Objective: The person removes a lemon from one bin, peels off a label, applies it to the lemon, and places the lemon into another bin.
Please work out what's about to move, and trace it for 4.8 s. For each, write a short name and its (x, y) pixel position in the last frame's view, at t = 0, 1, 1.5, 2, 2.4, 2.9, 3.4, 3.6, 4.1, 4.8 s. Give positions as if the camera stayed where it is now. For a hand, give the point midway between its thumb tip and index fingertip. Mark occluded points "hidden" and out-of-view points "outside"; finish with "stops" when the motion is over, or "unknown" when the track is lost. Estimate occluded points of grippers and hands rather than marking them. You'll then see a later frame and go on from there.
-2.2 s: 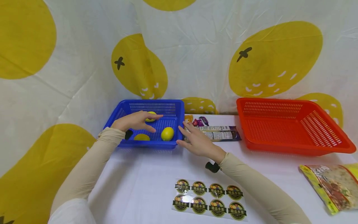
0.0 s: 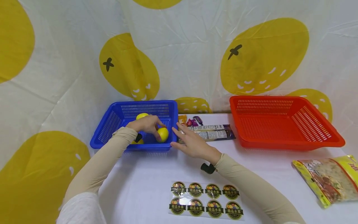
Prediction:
yellow lemon: (163, 134) (158, 130) (177, 138) (196, 147) (206, 150) (206, 151) stops
left hand: (167, 134) (163, 130) (182, 138) (202, 148) (212, 149) (212, 150) (212, 149) (213, 150) (206, 152) (205, 150)

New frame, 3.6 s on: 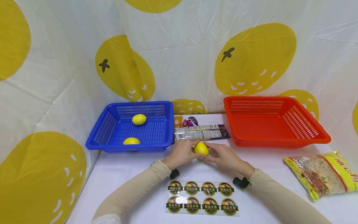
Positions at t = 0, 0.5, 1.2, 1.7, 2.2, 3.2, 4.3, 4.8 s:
left hand: (208, 149) (202, 151) (200, 149) (200, 148) (188, 161) (178, 181) (179, 185) (179, 187)
right hand: (207, 152) (210, 150) (208, 150) (209, 148) (212, 160) (190, 187) stops

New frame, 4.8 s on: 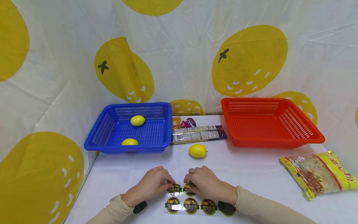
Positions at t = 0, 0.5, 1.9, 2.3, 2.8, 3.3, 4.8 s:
round black and gold sticker: (175, 189) (175, 191) (178, 177) (183, 172) (185, 170) (186, 171) (192, 161)
left hand: (178, 187) (177, 190) (180, 175) (185, 170) (188, 168) (189, 169) (194, 160)
right hand: (190, 189) (189, 189) (204, 158) (206, 149) (207, 153) (203, 149) (200, 154)

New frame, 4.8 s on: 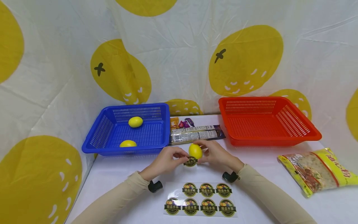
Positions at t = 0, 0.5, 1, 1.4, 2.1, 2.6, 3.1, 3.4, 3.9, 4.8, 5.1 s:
round black and gold sticker: (190, 161) (196, 153) stops
left hand: (193, 160) (199, 151) (198, 149) (198, 148) (198, 152) (198, 151) (198, 152) (199, 151) (200, 153) (198, 153) (197, 153)

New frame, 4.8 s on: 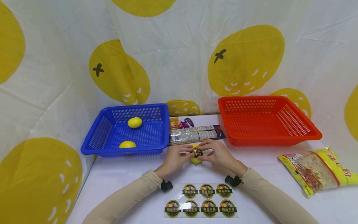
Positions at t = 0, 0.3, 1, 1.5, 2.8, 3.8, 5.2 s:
yellow lemon: (196, 154) (196, 154) (196, 154) (196, 154) (196, 154) (198, 155) (260, 125)
round black and gold sticker: (197, 152) (197, 153) (196, 152) (196, 152) (196, 152) (198, 152) (262, 122)
left hand: (198, 153) (197, 153) (197, 153) (196, 155) (197, 154) (196, 152) (235, 131)
right hand: (201, 154) (201, 154) (202, 155) (203, 154) (201, 152) (200, 156) (263, 126)

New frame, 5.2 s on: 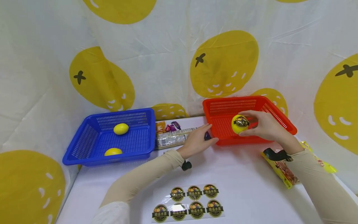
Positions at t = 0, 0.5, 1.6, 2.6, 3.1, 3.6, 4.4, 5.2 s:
yellow lemon: (240, 124) (237, 111) (224, 117) (225, 121) (227, 120) (227, 123) stops
round black and gold sticker: (242, 122) (238, 109) (223, 115) (224, 119) stops
left hand: (219, 131) (220, 131) (220, 130) (221, 130) (220, 130) (220, 130) (183, 126) (129, 132)
right hand: (243, 125) (240, 112) (226, 118) (227, 121) (229, 116) (231, 113) (199, 116) (157, 136)

